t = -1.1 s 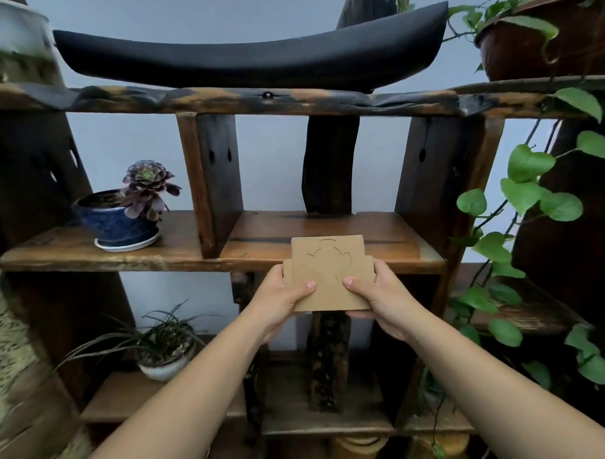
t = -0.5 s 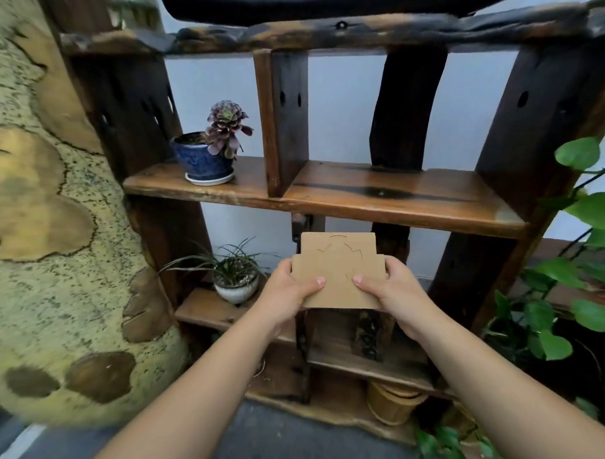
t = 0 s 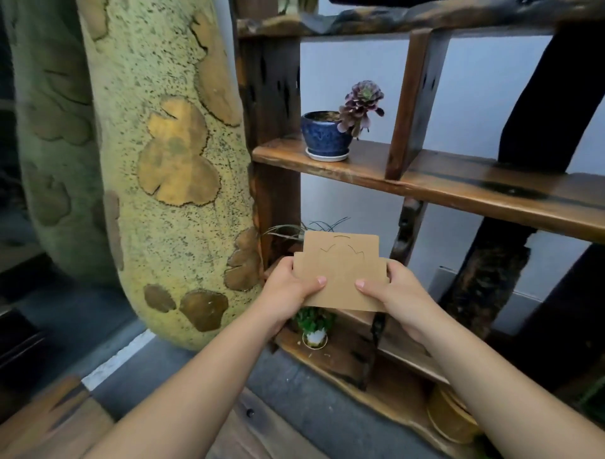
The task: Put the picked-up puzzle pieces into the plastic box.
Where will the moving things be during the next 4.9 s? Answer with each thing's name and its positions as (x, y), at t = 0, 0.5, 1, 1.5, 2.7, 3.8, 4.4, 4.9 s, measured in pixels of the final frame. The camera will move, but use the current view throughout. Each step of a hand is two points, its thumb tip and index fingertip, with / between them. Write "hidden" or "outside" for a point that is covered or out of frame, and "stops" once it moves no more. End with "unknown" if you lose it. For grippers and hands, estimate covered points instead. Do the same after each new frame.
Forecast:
brown cardboard puzzle pieces: (340, 271) (153, 313) outside outside hidden hidden hidden hidden
left hand: (326, 280)/(310, 263) (132, 330)/(120, 316) outside outside unknown
right hand: (354, 280)/(364, 264) (168, 321)/(186, 294) outside outside unknown

